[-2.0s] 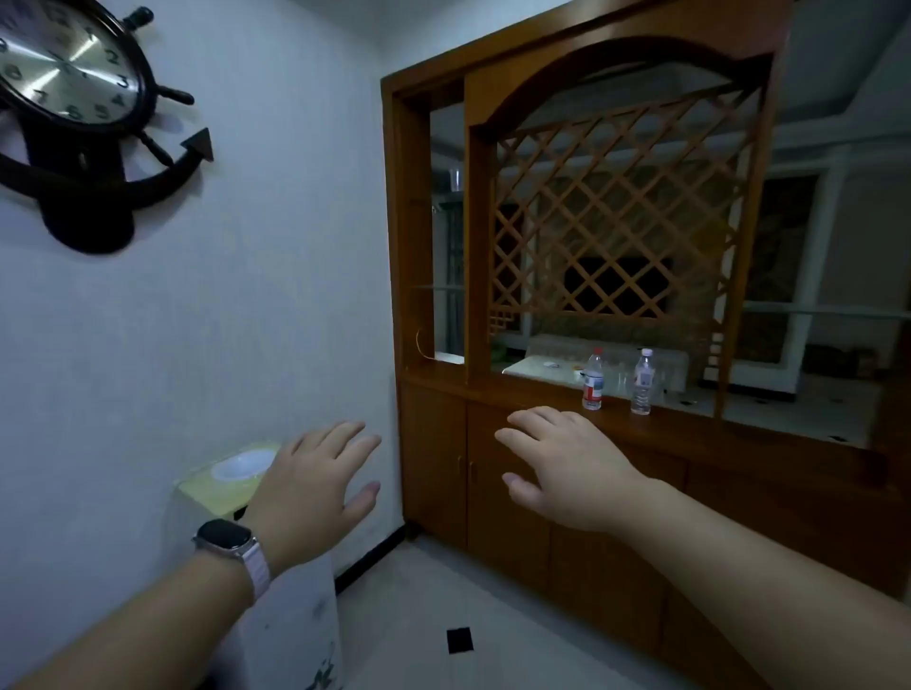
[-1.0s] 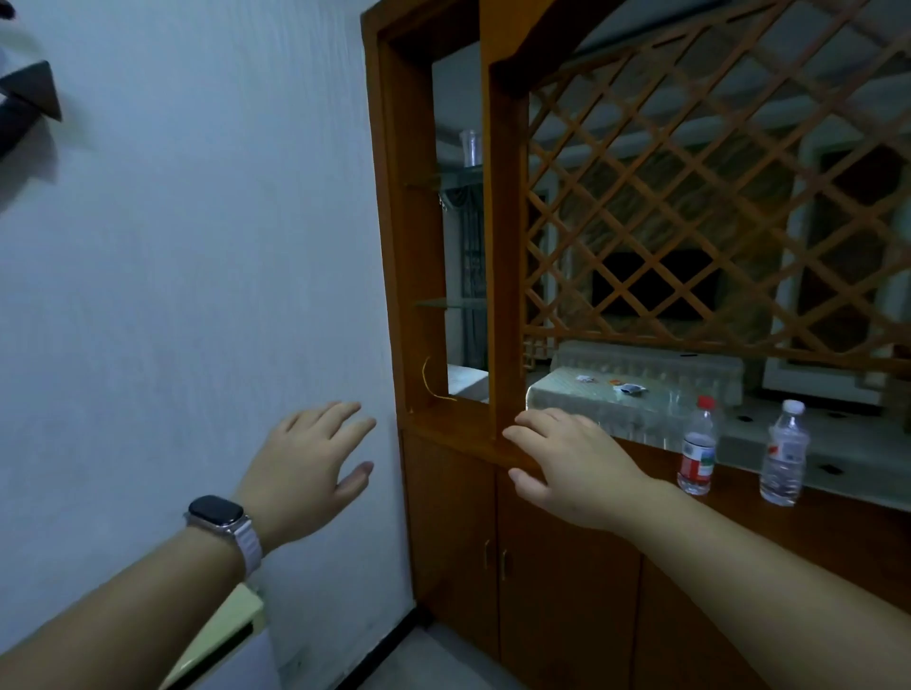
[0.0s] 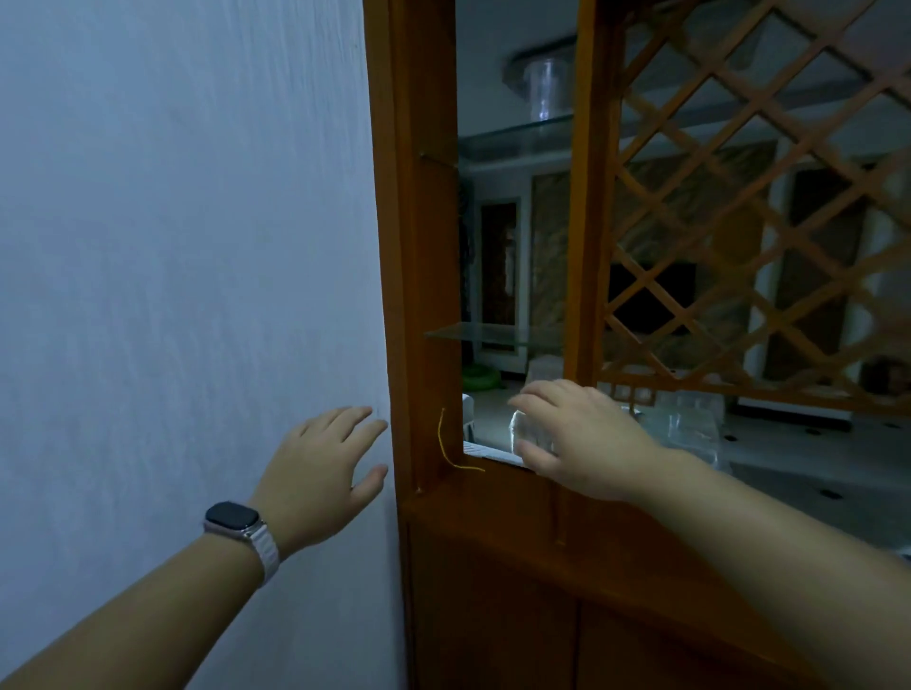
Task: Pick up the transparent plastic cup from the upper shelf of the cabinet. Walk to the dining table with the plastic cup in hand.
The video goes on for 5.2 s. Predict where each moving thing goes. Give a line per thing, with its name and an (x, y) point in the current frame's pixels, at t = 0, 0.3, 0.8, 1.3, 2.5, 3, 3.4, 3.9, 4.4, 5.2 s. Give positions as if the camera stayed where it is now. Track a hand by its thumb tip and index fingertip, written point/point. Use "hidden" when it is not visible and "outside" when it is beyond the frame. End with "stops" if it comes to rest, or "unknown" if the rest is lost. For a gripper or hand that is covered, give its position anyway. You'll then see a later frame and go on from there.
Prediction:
transparent plastic cup: (545, 90) (545, 90) (545, 90) (545, 90) (545, 90) (531, 96) (516, 87) (523, 131) (558, 237) (675, 377)
left hand: (382, 468)/(373, 436) (385, 406)/(378, 383) (431, 352)/(426, 336) (444, 289)/(445, 268) (512, 86)/(515, 88) (519, 89)/(521, 101) (502, 79)/(509, 85) (505, 129)/(523, 125) (537, 233)/(554, 221) (652, 371)/(672, 348)
right hand: (515, 439)/(506, 397) (491, 403)/(487, 369) (496, 345)/(491, 319) (491, 289)/(490, 264) (521, 80)/(543, 81) (522, 99)/(534, 103) (508, 90)/(525, 78) (516, 138)/(518, 131) (545, 242)/(548, 234) (653, 379)/(663, 374)

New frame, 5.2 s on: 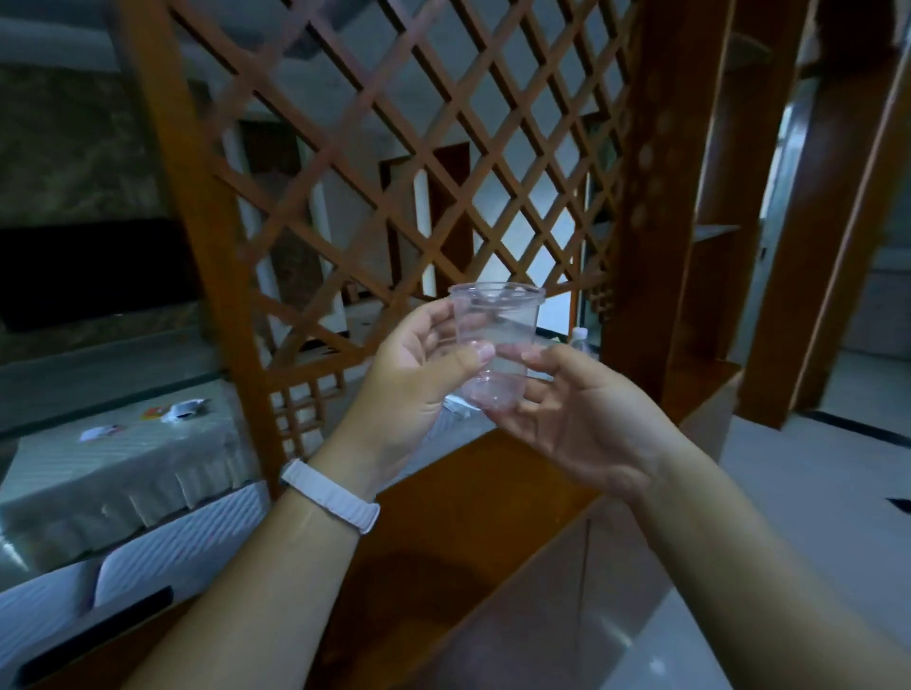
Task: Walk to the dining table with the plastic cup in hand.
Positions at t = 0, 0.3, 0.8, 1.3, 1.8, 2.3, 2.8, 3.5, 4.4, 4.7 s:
transparent plastic cup: (495, 346) (627, 362) (854, 387) outside outside outside outside hidden hidden hidden
left hand: (485, 349)/(473, 306) (628, 367)/(603, 323) (861, 391)/(842, 354) outside outside outside outside unknown
right hand: (516, 361)/(484, 347) (655, 377)/(620, 356) (883, 405)/(847, 386) outside outside outside outside unknown

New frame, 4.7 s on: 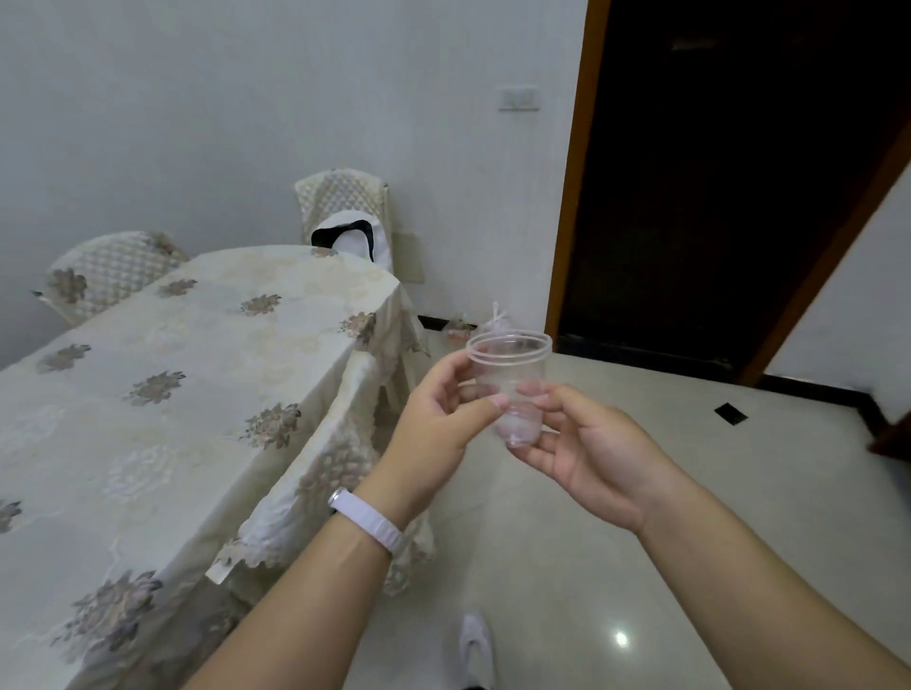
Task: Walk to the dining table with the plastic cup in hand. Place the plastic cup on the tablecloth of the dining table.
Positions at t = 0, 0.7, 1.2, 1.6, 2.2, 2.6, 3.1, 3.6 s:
transparent plastic cup: (511, 387) (496, 218) (481, 180) (423, 163) (287, 216) (210, 235) (183, 298) (225, 358)
left hand: (500, 404)/(496, 355) (490, 225)/(487, 202) (481, 186)/(471, 171) (427, 165)/(415, 153) (292, 216)/(271, 210) (215, 239)/(190, 232) (201, 302)/(166, 297) (237, 357)/(206, 360)
right hand: (529, 402)/(512, 387) (510, 223)/(498, 223) (493, 184)/(481, 186) (432, 164)/(424, 168) (296, 216)/(288, 222) (223, 235)/(213, 240) (202, 298)/(185, 303) (241, 358)/(223, 360)

